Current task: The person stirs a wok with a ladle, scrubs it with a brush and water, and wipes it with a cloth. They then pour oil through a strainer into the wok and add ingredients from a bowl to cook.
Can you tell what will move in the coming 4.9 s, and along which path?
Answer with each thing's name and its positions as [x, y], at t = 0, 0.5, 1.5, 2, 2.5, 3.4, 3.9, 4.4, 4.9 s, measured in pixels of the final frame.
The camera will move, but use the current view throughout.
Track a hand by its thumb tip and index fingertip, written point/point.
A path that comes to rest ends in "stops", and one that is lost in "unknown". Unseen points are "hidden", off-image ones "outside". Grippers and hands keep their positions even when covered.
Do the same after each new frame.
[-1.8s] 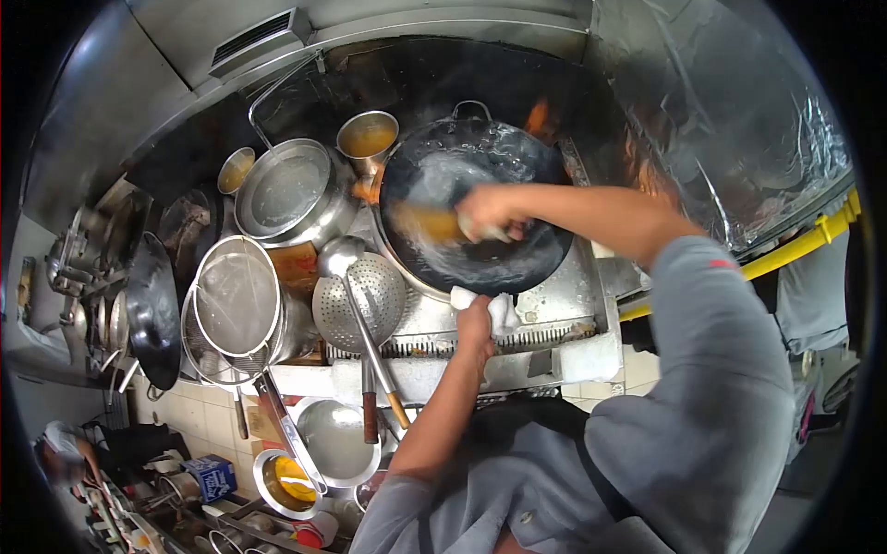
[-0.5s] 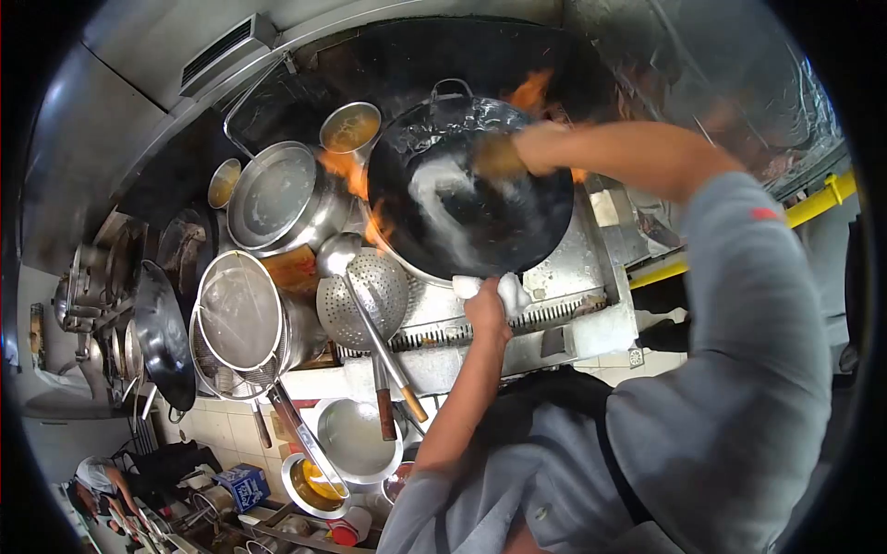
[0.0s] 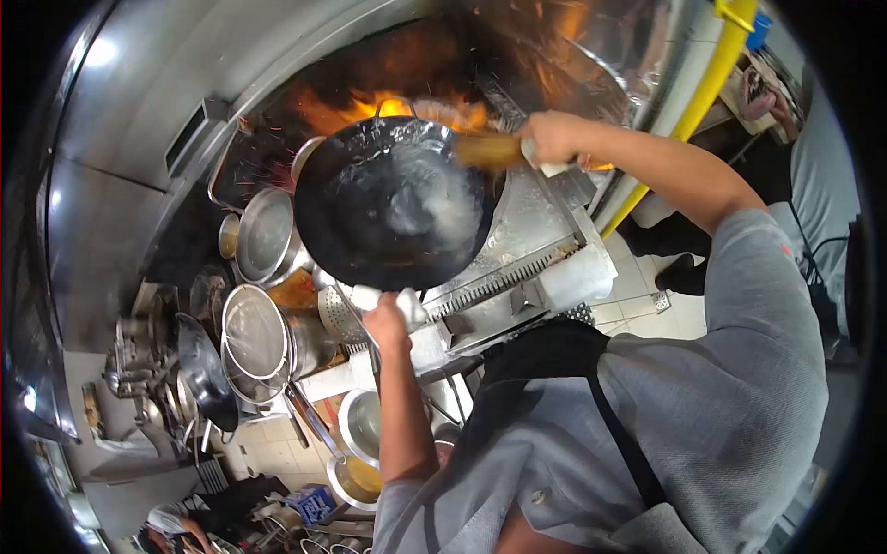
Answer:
black wok with loop handles: [396, 205] [393, 201] [414, 194] [413, 184] stops
bamboo wok brush: [499, 150] [469, 122] [543, 216] [551, 223] stops
steel ladle with wooden grip: [363, 327] [363, 327] [363, 327] [362, 301] [289, 211] [383, 192] [351, 180] [360, 310] [359, 319]
folded white cloth: [392, 303] [369, 305] [420, 288] [419, 309] [354, 402] [444, 300] [430, 287] [379, 377] [447, 292]
left hand: [391, 293]/[396, 294] [369, 298]/[370, 296] [416, 285]/[421, 280] [415, 285]/[426, 293] [346, 390]/[353, 381] [415, 289]/[429, 279] [422, 275]/[435, 282] [359, 368]/[372, 351] [422, 279]/[440, 269]
right hand: [540, 168]/[519, 144] [512, 139]/[509, 119] [537, 283]/[526, 264] [386, 366]/[397, 371] [306, 241]/[308, 227] [403, 204]/[400, 214] [408, 234]/[410, 220] [399, 372]/[396, 353] [582, 258]/[587, 237]

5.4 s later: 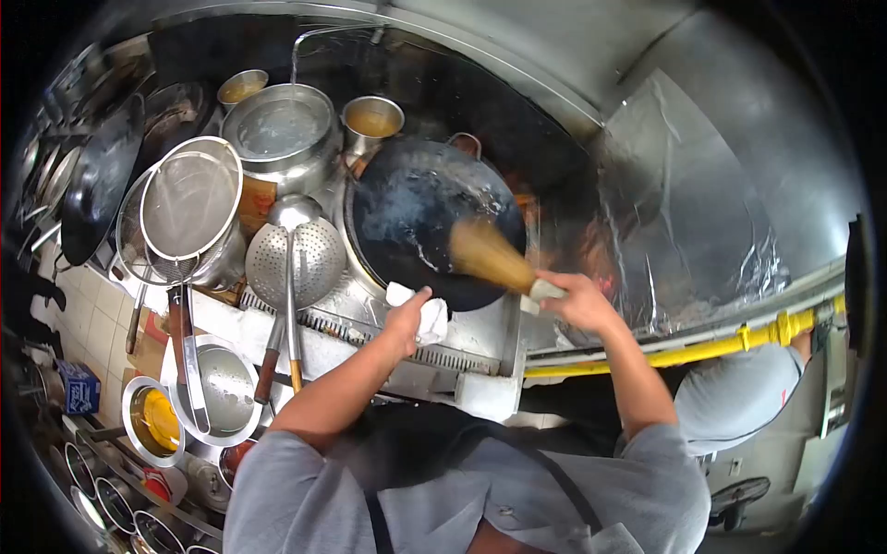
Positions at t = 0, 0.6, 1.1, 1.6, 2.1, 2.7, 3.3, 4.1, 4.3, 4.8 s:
black wok with loop handles: [438, 226] [437, 222] [439, 220] [445, 220] [450, 220] [452, 222] [450, 223] [462, 241] [476, 238] [488, 247]
bamboo wok brush: [499, 260] [462, 184] [420, 188] [397, 219] [389, 227] [450, 190] [397, 209] [547, 231] [527, 249] [414, 328]
folded white cloth: [423, 313] [424, 312] [416, 313] [416, 313] [416, 313] [421, 314] [415, 312] [379, 304] [393, 291] [404, 333]
left hand: [429, 297]/[437, 305] [422, 299]/[421, 309] [415, 304]/[418, 308] [420, 302]/[426, 306] [421, 299]/[423, 306] [423, 300]/[427, 306] [418, 298]/[420, 301] [386, 298]/[383, 296] [403, 291]/[388, 277] [414, 334]/[401, 315]
right hand: [544, 302]/[538, 273] [485, 209]/[480, 198] [443, 219]/[440, 191] [440, 262]/[428, 226] [437, 256]/[421, 222] [480, 220]/[471, 210] [433, 256]/[429, 220] [568, 281]/[573, 255] [543, 294]/[548, 273] [462, 392]/[462, 344]

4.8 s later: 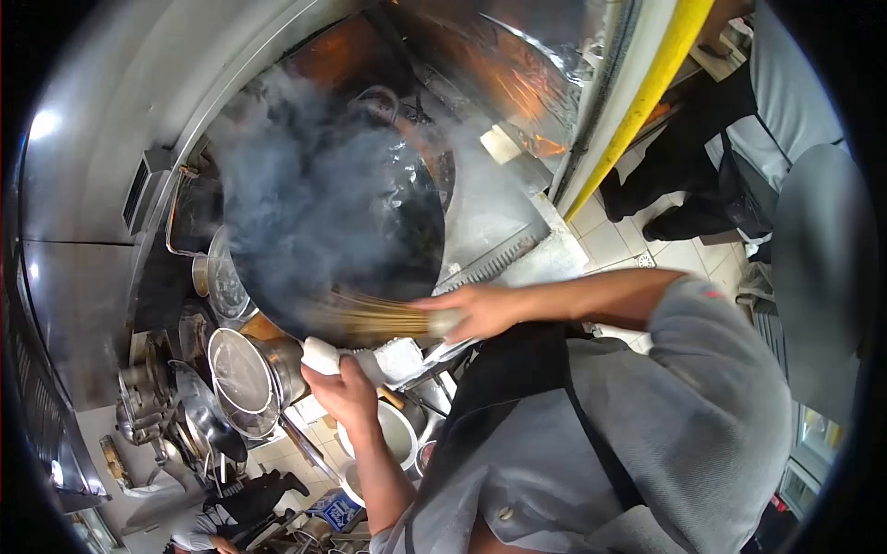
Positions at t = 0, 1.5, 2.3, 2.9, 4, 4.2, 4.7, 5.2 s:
black wok with loop handles: [334, 230] [357, 202] stops
bamboo wok brush: [381, 319] [350, 103] [350, 253] [389, 244] [472, 214] [485, 209] stops
folded white cloth: [337, 361] [401, 290] [399, 289] [397, 331] [389, 366] stops
frayed white cloth: hidden hidden hidden hidden [478, 542] [478, 538] outside [423, 497]
left hand: [341, 357]/[327, 352] [384, 275]/[396, 269] [390, 276]/[400, 267] [376, 307]/[391, 303] [515, 500]/[513, 501] [495, 548]/[494, 546] outside/[477, 551] [402, 540]/[411, 529]
right hand: [454, 337]/[415, 301] [365, 143]/[376, 135] [374, 269]/[363, 245] [424, 228]/[406, 214] [459, 364]/[413, 352] [467, 424]/[426, 424] [489, 553]/outside [421, 500]/[412, 490]

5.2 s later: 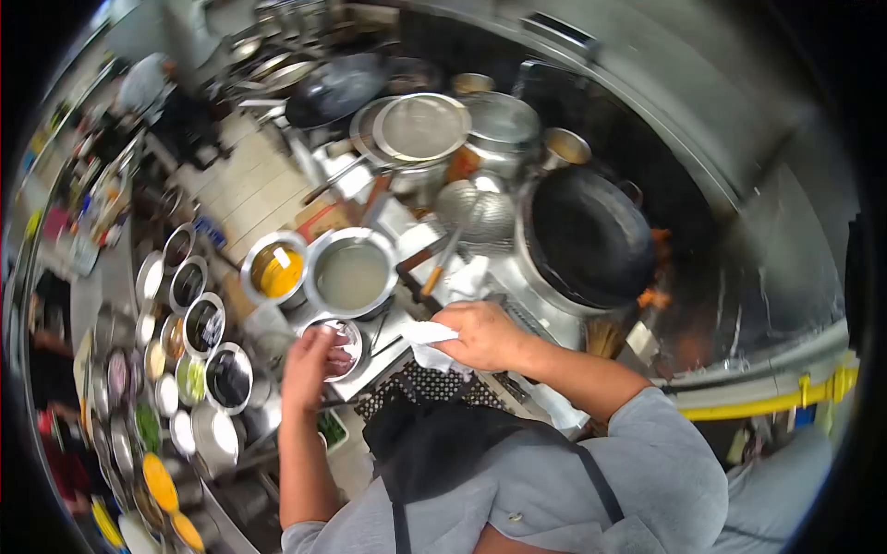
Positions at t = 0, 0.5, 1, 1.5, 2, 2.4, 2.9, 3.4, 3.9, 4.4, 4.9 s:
frayed white cloth: [432, 343] [479, 226] [483, 166] [523, 234] [519, 199] [529, 253] [512, 190] [446, 159] [449, 161] [453, 139] [594, 125]
fine mesh strainer with steel handle: [421, 126] [431, 125] [437, 101] [531, 41] [431, 76] [526, 40] [365, 100] [297, 135] [289, 169] [279, 193] [436, 146]
wire skimmer with wooden handle: [391, 133] [400, 131] [407, 103] [514, 31] [424, 88] [515, 37] [360, 118] [298, 154] [291, 189] [281, 211] [426, 162]
steel oil pot: [414, 173] [414, 173] [414, 173] [414, 173] [414, 173] [414, 173] [414, 173] [415, 160] [417, 162] [418, 144] [531, 115]
left hand: [326, 328]/[337, 336] [403, 174]/[404, 178] [371, 164]/[377, 163] [511, 73]/[511, 76] [416, 139]/[417, 141] [515, 78]/[515, 80] [345, 182]/[350, 179] [287, 233]/[294, 226] [286, 265]/[288, 259] [284, 289]/[285, 281] [392, 229]/[393, 227]
right hand: [433, 342]/[436, 331] [489, 205]/[501, 210] [489, 147]/[506, 155] [539, 223]/[553, 239] [528, 188]/[539, 200] [553, 250]/[557, 261] [521, 173]/[528, 181] [449, 134]/[454, 152] [442, 147]/[446, 150] [445, 125]/[450, 128] [582, 105]/[584, 109]

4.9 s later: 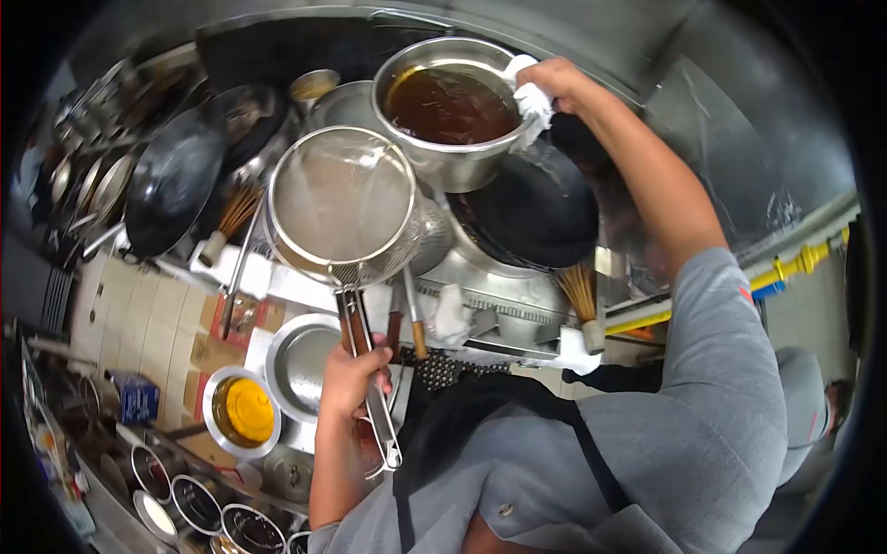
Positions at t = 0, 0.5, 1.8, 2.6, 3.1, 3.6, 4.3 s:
frayed white cloth: [529, 100] [660, 146] [636, 123] [509, 103] [349, 213] [377, 35] [543, 369]
fine mesh strainer with steel handle: [341, 197] [544, 170] [563, 181] [549, 212] [500, 193] [406, 167] [303, 185]
wire skimmer with wooden handle: [345, 226] [536, 184] [558, 194] [542, 221] [496, 205] [390, 194] [298, 208]
steel oil pot: [449, 111] [623, 161] [622, 160] [443, 96] [309, 209] [310, 219] [310, 219]
left hand: [387, 351]/[378, 341] [560, 269]/[555, 266] [579, 270]/[576, 274] [537, 299]/[532, 302] [495, 291]/[492, 301] [403, 312]/[407, 299] [409, 382]/[465, 375]
right hand: [515, 82]/[516, 84] [644, 132]/[647, 131] [638, 129]/[640, 122] [505, 83]/[500, 84] [342, 197]/[347, 196] outside/[460, 13] [584, 325]/[553, 331]

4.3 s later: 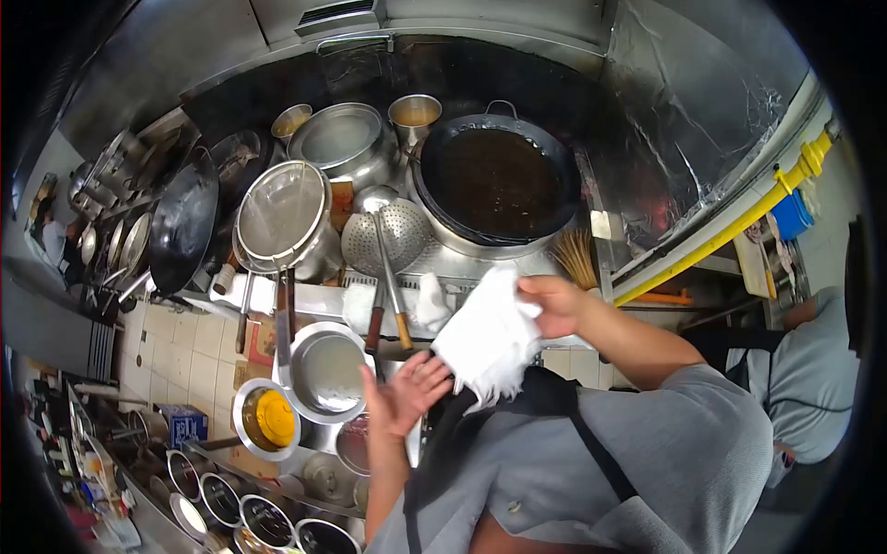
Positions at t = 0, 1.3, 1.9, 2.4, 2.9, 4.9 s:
frayed white cloth: [489, 337] [380, 541] stops
left hand: [364, 361]/[424, 353] outside unknown
right hand: [519, 282]/[491, 295] [454, 491]/[438, 472] [537, 376]/[529, 377] [487, 419]/[485, 410] [502, 404]/[503, 398] unknown

